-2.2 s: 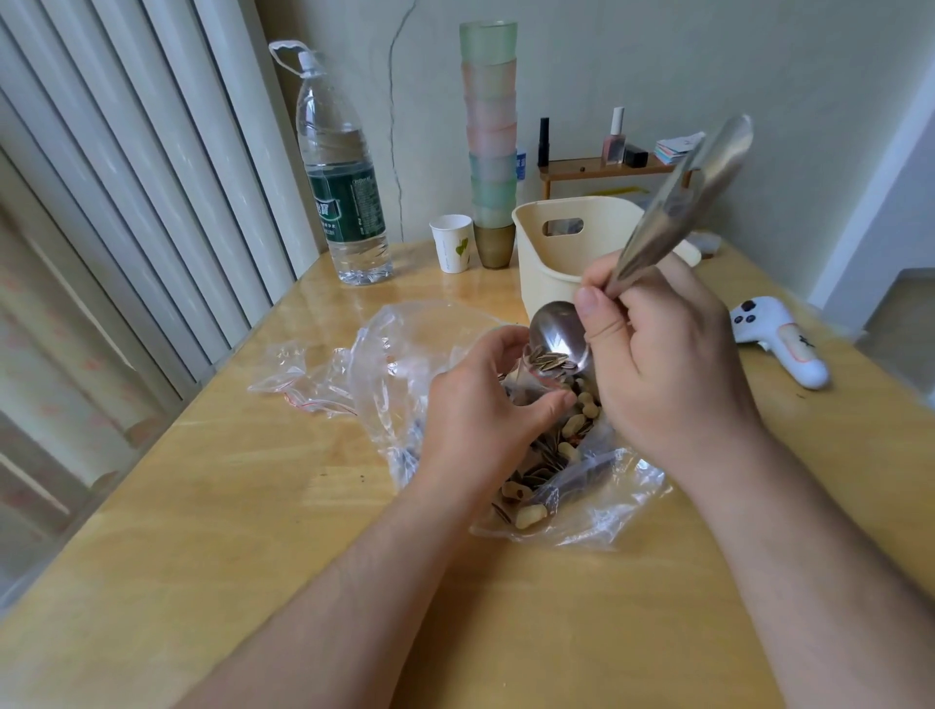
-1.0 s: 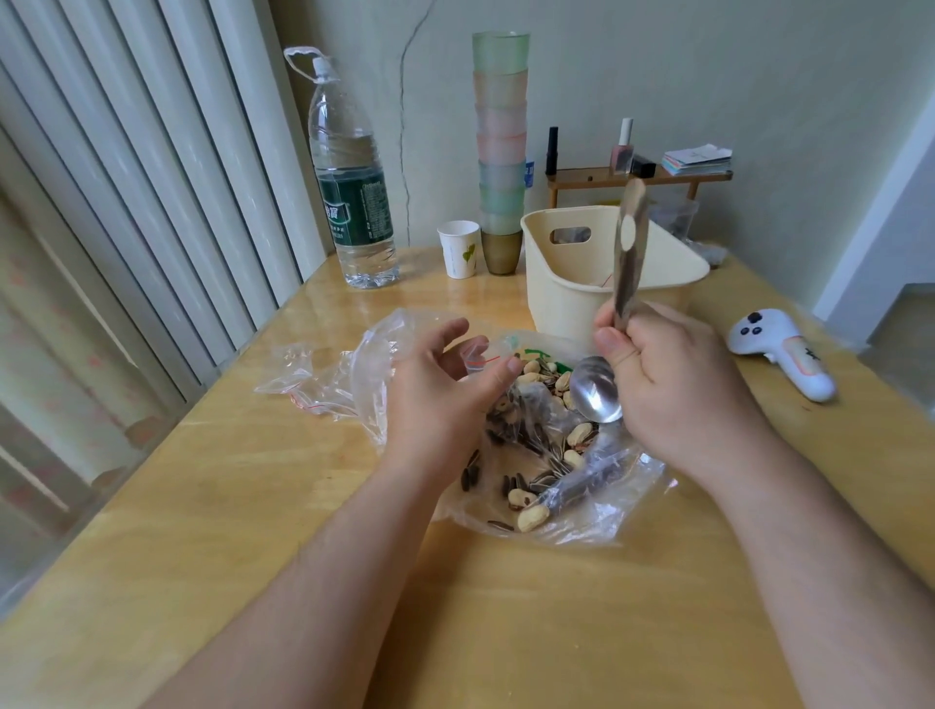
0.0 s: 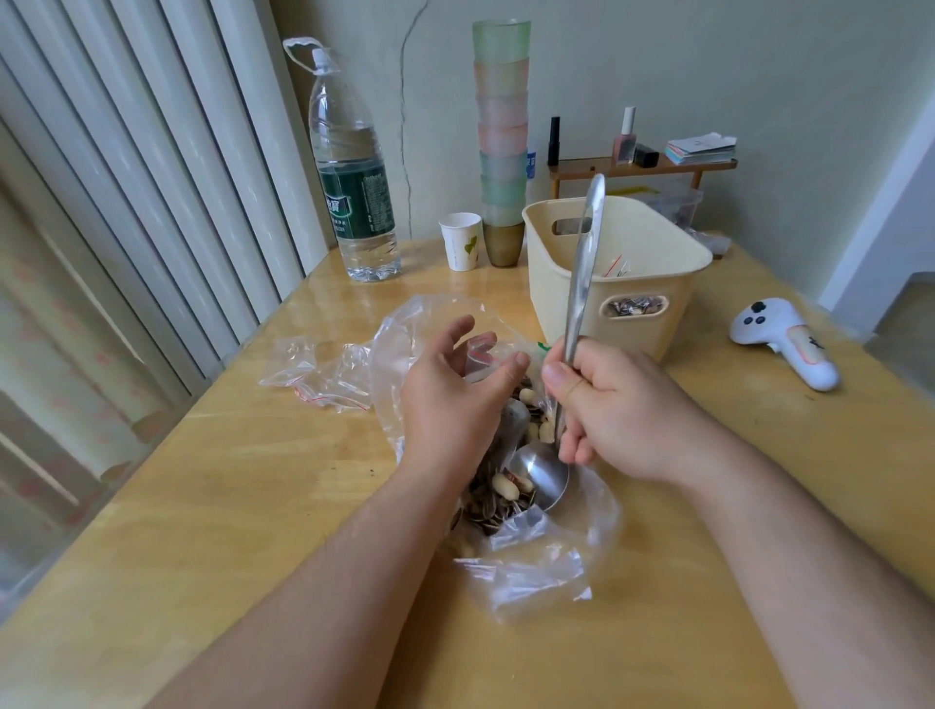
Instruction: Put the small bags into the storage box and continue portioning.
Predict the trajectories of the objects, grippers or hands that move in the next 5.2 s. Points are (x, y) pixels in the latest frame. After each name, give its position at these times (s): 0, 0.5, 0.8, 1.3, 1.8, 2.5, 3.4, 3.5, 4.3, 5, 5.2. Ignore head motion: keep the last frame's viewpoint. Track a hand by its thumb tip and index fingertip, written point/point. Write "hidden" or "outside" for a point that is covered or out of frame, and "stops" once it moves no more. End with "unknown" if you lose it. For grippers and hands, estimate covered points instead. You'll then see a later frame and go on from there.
metal ladle: (568, 351) (637, 328) (648, 315) (594, 341) (578, 364) (712, 252) (672, 271) (651, 270) (614, 373) (583, 418) (583, 418)
small clear zip bag with nuts: (500, 395) (495, 396) (496, 401) (494, 399) (504, 407) (508, 399) (499, 388) (477, 378) (502, 388) (512, 390) (515, 388)
left hand: (522, 354)/(469, 316) (528, 385)/(480, 367) (525, 412)/(459, 383) (516, 386)/(455, 378) (529, 388)/(467, 377) (544, 413)/(503, 353) (535, 373)/(488, 335) (508, 355)/(467, 330) (526, 368)/(485, 332) (523, 388)/(484, 359) (519, 386)/(505, 341)
right hand: (548, 364)/(550, 392) (621, 325)/(612, 352) (631, 311)/(621, 337) (570, 345)/(563, 367) (556, 370)/(556, 394) (676, 244)/(656, 270) (641, 274)/(613, 295) (611, 288)/(597, 319) (591, 385)/(590, 399) (553, 351)/(557, 354) (537, 378)/(516, 334)

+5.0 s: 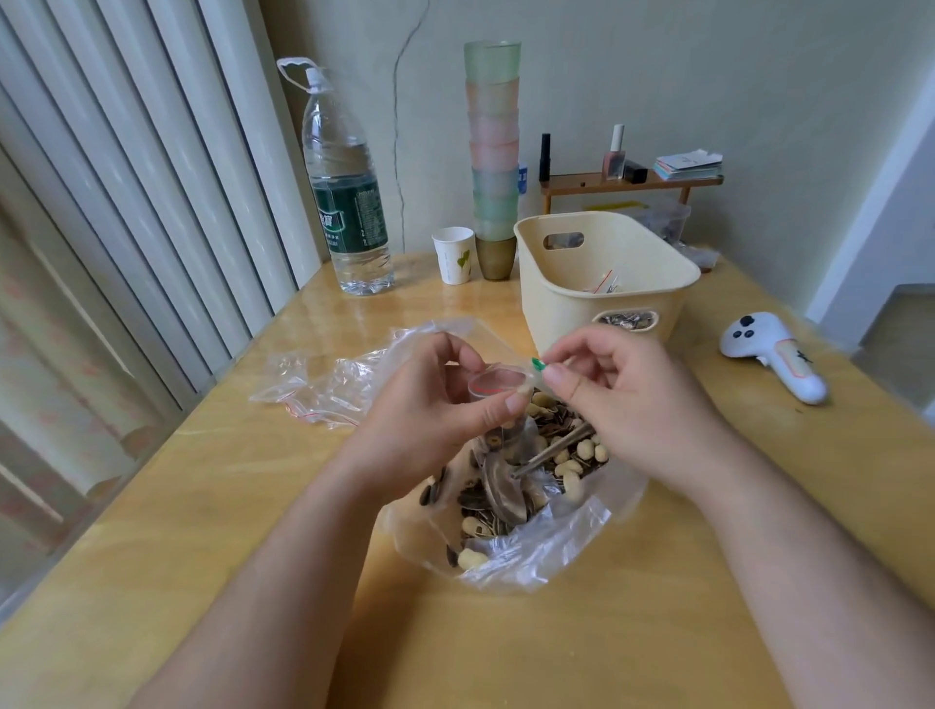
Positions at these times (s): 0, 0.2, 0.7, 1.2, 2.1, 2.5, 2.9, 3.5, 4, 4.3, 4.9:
small clear zip bag with nuts: (504, 406) (507, 404) (524, 384) (532, 389) (532, 383) (530, 386) (525, 394) (529, 394) (535, 394) (531, 399) (527, 396)
left hand: (515, 404)/(476, 375) (511, 403)/(497, 357) (519, 377)/(499, 332) (505, 358)/(516, 366) (494, 354)/(507, 366) (495, 352)/(510, 361) (496, 359)/(505, 372) (500, 356)/(513, 371) (515, 355)/(525, 363) (514, 357)/(528, 368) (508, 355)/(517, 365)
right hand: (544, 368)/(549, 370) (529, 394)/(508, 351) (531, 363)/(542, 367) (547, 352)/(561, 338) (558, 343)/(559, 343) (549, 350)/(550, 352) (536, 360)/(538, 360) (533, 359)/(533, 362) (540, 351)/(542, 357) (531, 367)/(533, 358) (536, 362)/(538, 358)

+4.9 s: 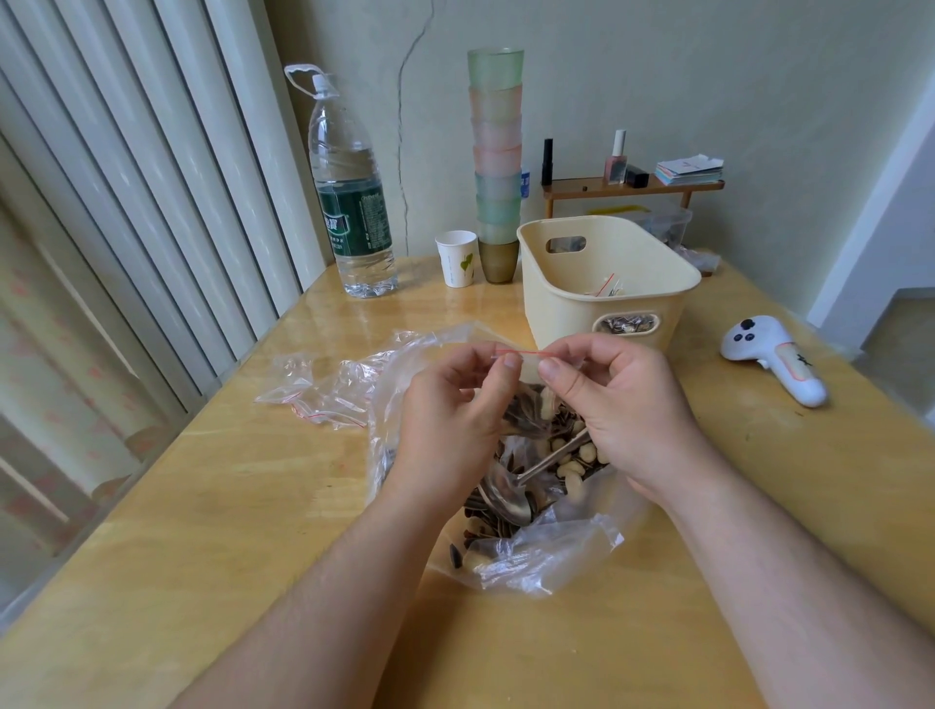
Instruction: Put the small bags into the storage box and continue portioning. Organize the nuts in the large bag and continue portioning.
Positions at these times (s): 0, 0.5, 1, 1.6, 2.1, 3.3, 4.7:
small clear zip bag with nuts: (530, 398) (535, 403) (540, 404) (537, 402) (536, 401) (604, 221) (621, 280)
left hand: (512, 357)/(520, 367) (517, 361)/(523, 373) (527, 367)/(528, 373) (523, 362)/(525, 369) (516, 363)/(524, 368) (603, 202)/(603, 201) (486, 444)/(471, 380)
right hand: (539, 364)/(540, 360) (540, 361)/(536, 369) (537, 363)/(540, 370) (538, 362)/(544, 370) (543, 370)/(559, 371) (619, 166)/(617, 168) (575, 415)/(594, 415)

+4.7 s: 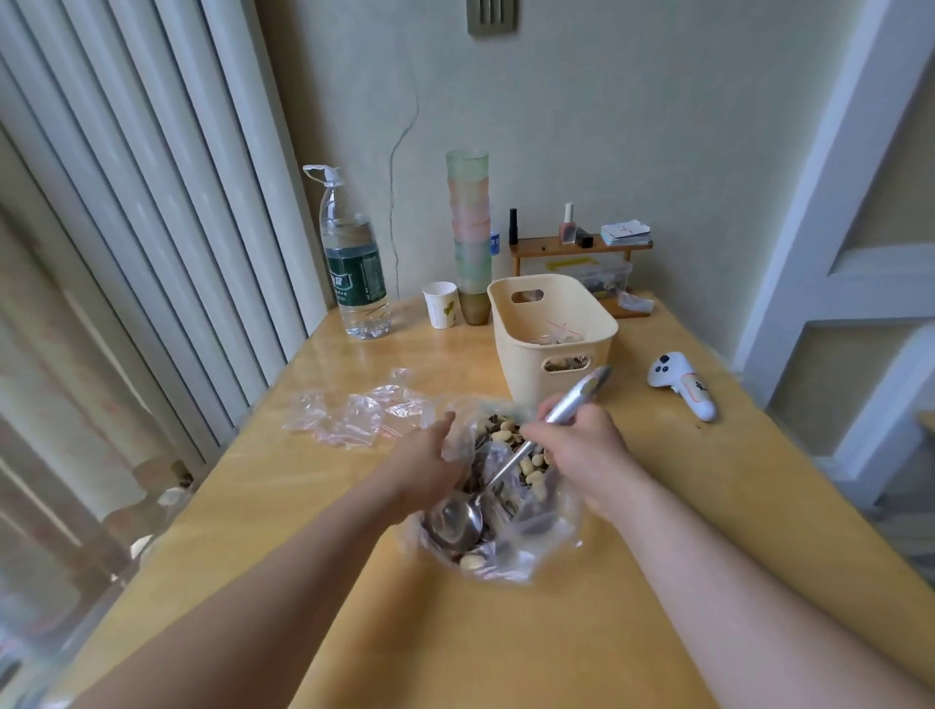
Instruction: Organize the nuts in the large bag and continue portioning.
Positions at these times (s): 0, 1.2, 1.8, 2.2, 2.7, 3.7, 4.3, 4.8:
metal ladle: (520, 453) (579, 385) (606, 348) (612, 338) (592, 356) (597, 363) (580, 395) (554, 391)
large plastic bag of nuts and seeds: (497, 494) (507, 488) (520, 491) (528, 469) (529, 475) (517, 463) (516, 465) (513, 473)
single sunflower seed: hidden hidden hidden (402, 481) (402, 481) (402, 481) (402, 481) (402, 517)
left hand: (464, 454)/(453, 408) (429, 412)/(456, 387) (453, 454)/(460, 369) (457, 393)/(480, 308) (450, 391)/(475, 311) (452, 322)/(483, 272) (435, 401)/(427, 332) (391, 514)/(400, 508)
right hand: (523, 431)/(536, 430) (538, 400)/(570, 447) (560, 373)/(560, 379) (566, 357)/(562, 364) (538, 369)/(541, 379) (528, 358)/(515, 357) (531, 405)/(527, 420) (510, 399)/(508, 412)

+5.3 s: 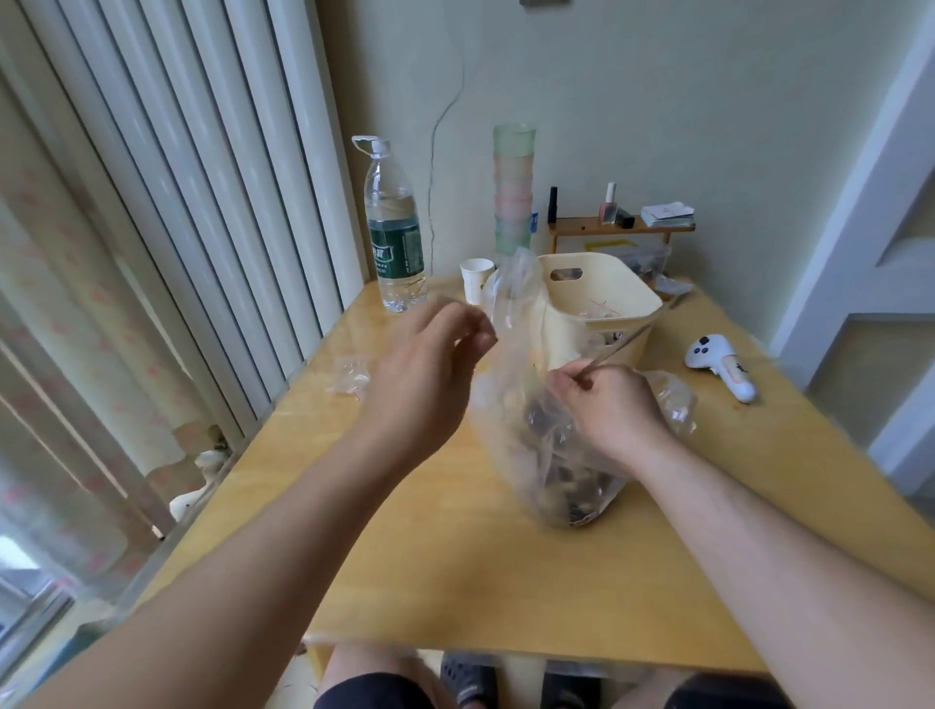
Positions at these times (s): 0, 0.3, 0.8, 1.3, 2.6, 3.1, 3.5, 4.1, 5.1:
metal ladle: (602, 358) (649, 361) (656, 377) (656, 347) (674, 350) (653, 347) (642, 349) (628, 366) (671, 391)
large plastic bag of nuts and seeds: (562, 439) (568, 444) (554, 450) (579, 427) (583, 432) (581, 425) (586, 438) (583, 429) (550, 432)
left hand: (477, 328)/(480, 335) (560, 365)/(560, 364) (538, 465)/(496, 421) (566, 457)/(579, 391) (580, 394)/(586, 415) (553, 364)/(595, 355) (571, 455)/(556, 377) (570, 401)/(565, 366) (403, 397)/(408, 393)
right hand: (552, 372)/(549, 396) (592, 379)/(589, 409) (593, 371)/(584, 373) (617, 363)/(614, 378) (646, 362)/(640, 402) (617, 360)/(602, 377) (612, 363)/(602, 380) (647, 347)/(635, 358) (564, 393)/(554, 390)

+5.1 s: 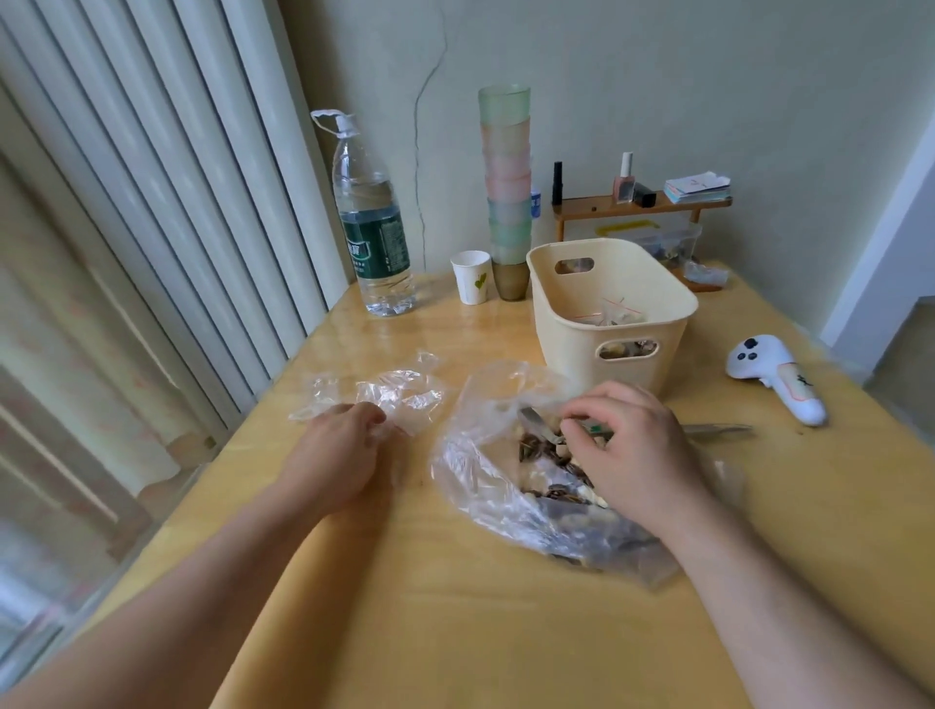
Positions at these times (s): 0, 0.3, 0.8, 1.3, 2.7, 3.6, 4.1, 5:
metal ladle: (643, 430) (643, 430) (643, 430) (643, 430) (643, 430) (643, 430) (644, 415) (628, 361)
large plastic bag of nuts and seeds: (552, 479) (559, 478) (591, 495) stops
small empty clear zip bag: (373, 421) (386, 398) (576, 397) (579, 412) (585, 428) (571, 402) (544, 425) (539, 418)
left hand: (374, 427)/(383, 419) (386, 383)/(383, 392) (587, 391)/(571, 404) (567, 407)/(570, 408) (581, 447)/(605, 403) (598, 417)/(570, 372) (575, 422)/(550, 402) (572, 411)/(558, 397)
right hand: (570, 424)/(558, 420) (574, 419)/(560, 416) (571, 420)/(558, 389) (605, 394)/(591, 404) (602, 432)/(625, 413) (649, 400)/(649, 425) (657, 427)/(661, 441) (610, 372)/(604, 368)

